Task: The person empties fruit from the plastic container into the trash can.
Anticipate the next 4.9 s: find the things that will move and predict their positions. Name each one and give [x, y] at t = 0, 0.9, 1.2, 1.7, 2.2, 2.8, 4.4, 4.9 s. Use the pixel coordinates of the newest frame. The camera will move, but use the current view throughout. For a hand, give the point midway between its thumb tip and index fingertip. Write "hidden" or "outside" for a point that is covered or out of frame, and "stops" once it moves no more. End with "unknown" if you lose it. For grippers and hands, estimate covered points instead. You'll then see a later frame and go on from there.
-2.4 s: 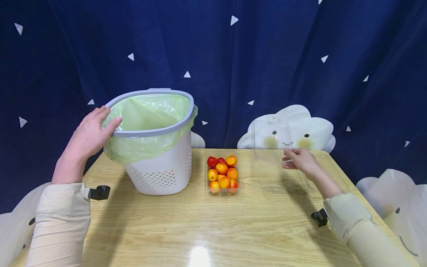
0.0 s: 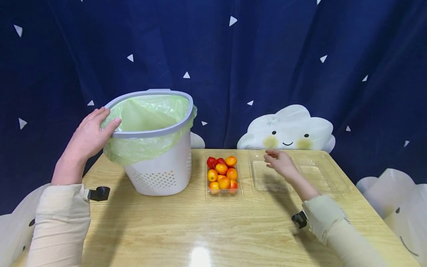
clear plastic container: [223, 174] [223, 174] [223, 174] [223, 174] [222, 174] [224, 172] [223, 144] [224, 129]
bunch of small orange and red fruit: [222, 174] [222, 174] [222, 174] [222, 174] [222, 174] [224, 172] [223, 144] [224, 128]
right hand: [267, 153] [242, 160] [241, 164] [241, 174] [239, 181] [238, 175] [241, 143] [241, 126]

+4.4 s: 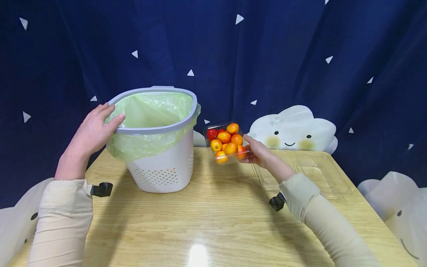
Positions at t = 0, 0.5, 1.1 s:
clear plastic container: [226, 143] [227, 128] [227, 108]
bunch of small orange and red fruit: [226, 143] [227, 127] [226, 107]
right hand: [244, 142] [244, 125] [245, 106]

